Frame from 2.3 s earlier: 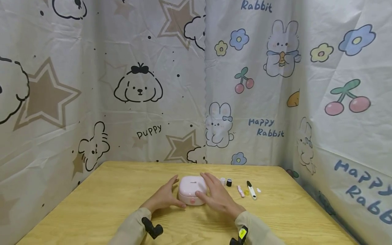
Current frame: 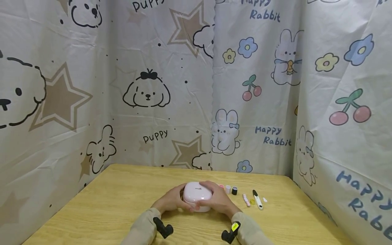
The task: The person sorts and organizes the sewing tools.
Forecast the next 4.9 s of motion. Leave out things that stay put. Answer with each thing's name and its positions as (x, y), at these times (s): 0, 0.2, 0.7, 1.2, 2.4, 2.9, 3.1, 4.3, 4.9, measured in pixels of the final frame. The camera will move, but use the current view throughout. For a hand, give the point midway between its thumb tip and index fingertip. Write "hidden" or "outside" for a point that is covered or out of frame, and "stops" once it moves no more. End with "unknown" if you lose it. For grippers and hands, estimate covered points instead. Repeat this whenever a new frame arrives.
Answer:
right hand: (198, 189) (198, 189) (198, 189) (197, 188) (199, 184) (200, 183) (200, 182) (201, 178) (202, 177)

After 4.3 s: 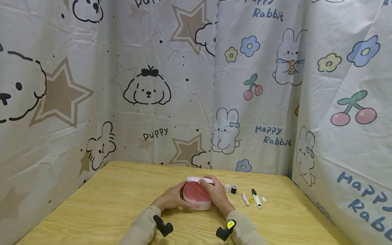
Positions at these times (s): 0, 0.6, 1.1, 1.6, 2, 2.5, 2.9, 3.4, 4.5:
right hand: (201, 176) (202, 176) (202, 175) (202, 174) (203, 173) (205, 170) (205, 168) stops

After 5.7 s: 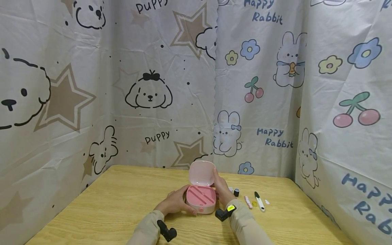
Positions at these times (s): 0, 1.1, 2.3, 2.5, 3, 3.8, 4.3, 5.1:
right hand: (213, 171) (213, 176) (212, 176) (212, 176) (211, 176) (216, 174) (214, 171) (202, 178)

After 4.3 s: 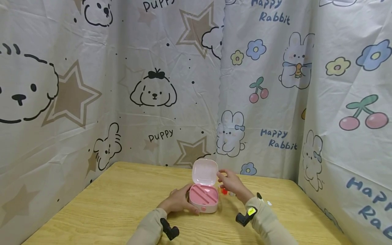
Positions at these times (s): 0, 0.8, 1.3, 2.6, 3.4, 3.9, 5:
right hand: (217, 171) (205, 177) (199, 186) (197, 190) (197, 189) (197, 189) (200, 187)

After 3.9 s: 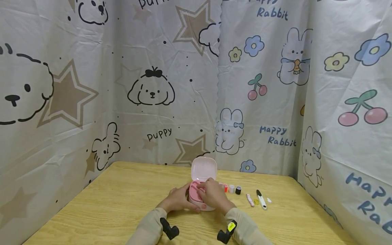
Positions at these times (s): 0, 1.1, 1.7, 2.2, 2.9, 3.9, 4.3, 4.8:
pink insert tray: (198, 192) (201, 190) (205, 189) (214, 189) (219, 189) (227, 195) (228, 197) (229, 202)
right hand: (197, 187) (200, 186) (204, 185) (213, 185) (218, 186) (226, 191) (225, 194) (225, 197)

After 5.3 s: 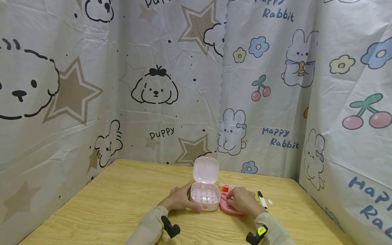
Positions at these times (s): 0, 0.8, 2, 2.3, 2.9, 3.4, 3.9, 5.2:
right hand: (226, 198) (225, 199) (228, 191) (234, 185) (236, 186) stops

